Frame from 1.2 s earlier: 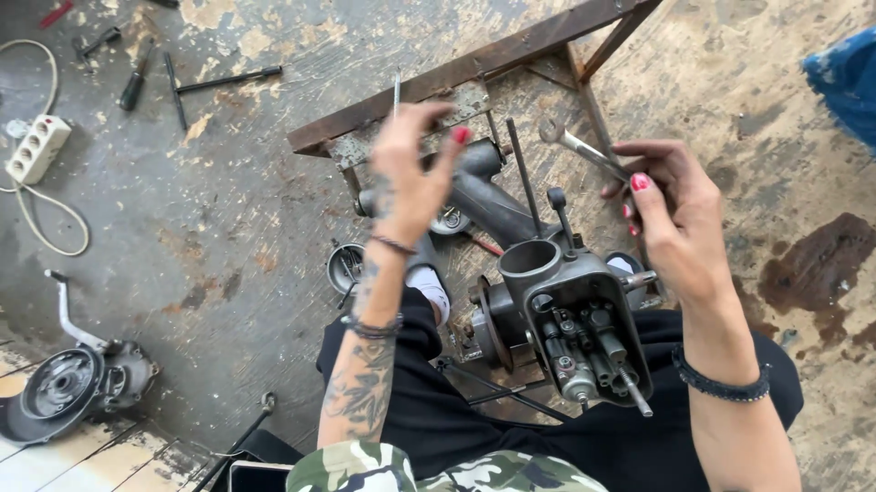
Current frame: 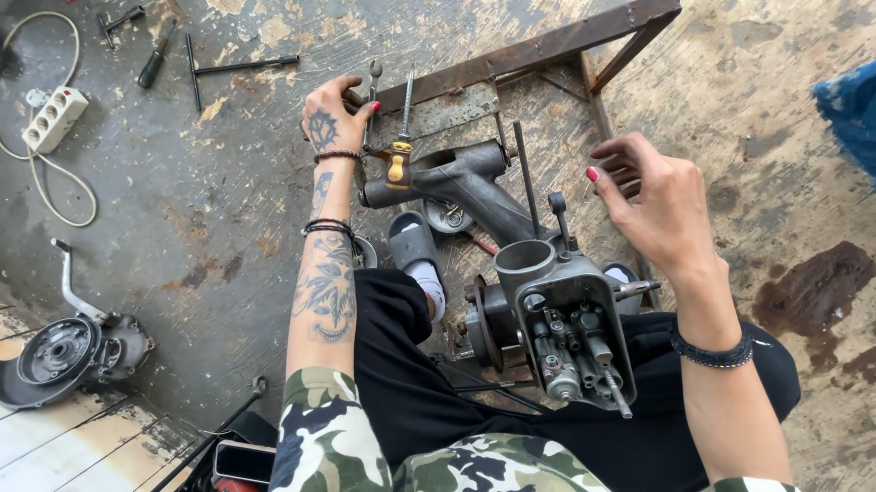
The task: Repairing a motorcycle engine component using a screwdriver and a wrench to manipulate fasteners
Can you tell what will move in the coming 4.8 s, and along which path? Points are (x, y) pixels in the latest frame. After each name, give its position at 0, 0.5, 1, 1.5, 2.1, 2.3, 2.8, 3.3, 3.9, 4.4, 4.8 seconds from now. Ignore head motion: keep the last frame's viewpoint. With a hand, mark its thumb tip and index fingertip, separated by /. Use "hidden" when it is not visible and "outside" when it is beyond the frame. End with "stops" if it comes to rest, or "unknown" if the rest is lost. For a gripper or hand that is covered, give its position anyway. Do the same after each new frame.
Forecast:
left hand: (374, 102)/(360, 82) (354, 89)/(352, 79) (465, 226)/(466, 241) (465, 217)/(464, 213) (455, 225)/(447, 225) (445, 210)/(433, 208) (440, 206)/(437, 203) (447, 205)/(442, 202) (444, 214)/(440, 215) (411, 216)/(412, 218) (404, 235)/(411, 237)
right hand: (595, 176)/(595, 155) (577, 220)/(567, 181) (523, 285)/(514, 241) (503, 266)/(504, 252) (488, 250)/(496, 238) (510, 255)/(515, 240) (530, 256)/(534, 241) (524, 251)/(527, 245) (518, 257)/(517, 247) (565, 211)/(550, 217) (624, 189)/(613, 195)

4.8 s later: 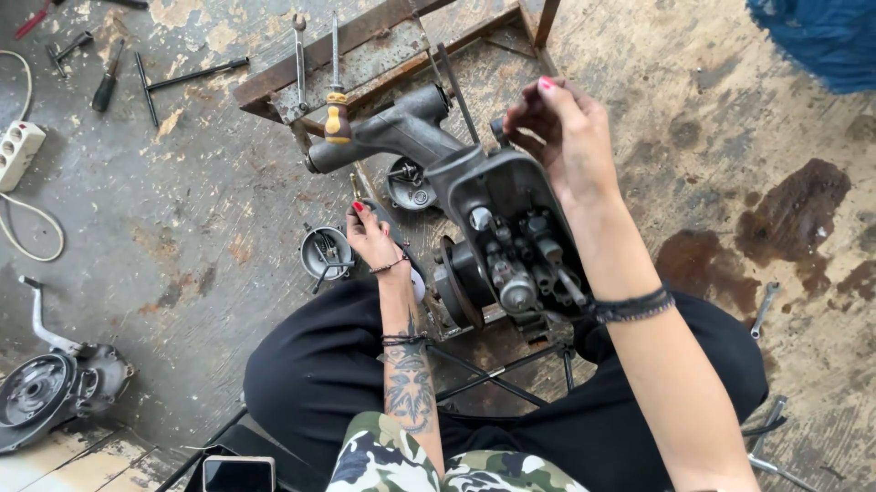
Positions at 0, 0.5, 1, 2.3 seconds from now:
grey engine casing with carburetor: (479, 205) (478, 245) (478, 245) (484, 239)
long brass screw: (356, 189) (394, 231) (517, 253) (546, 307)
left hand: (358, 206)/(366, 208) (366, 245)/(364, 244) (499, 269)/(491, 244) (525, 246)/(523, 237)
right hand: (538, 88)/(529, 97) (593, 196)/(578, 167) (544, 257)/(552, 240) (564, 311)/(560, 312)

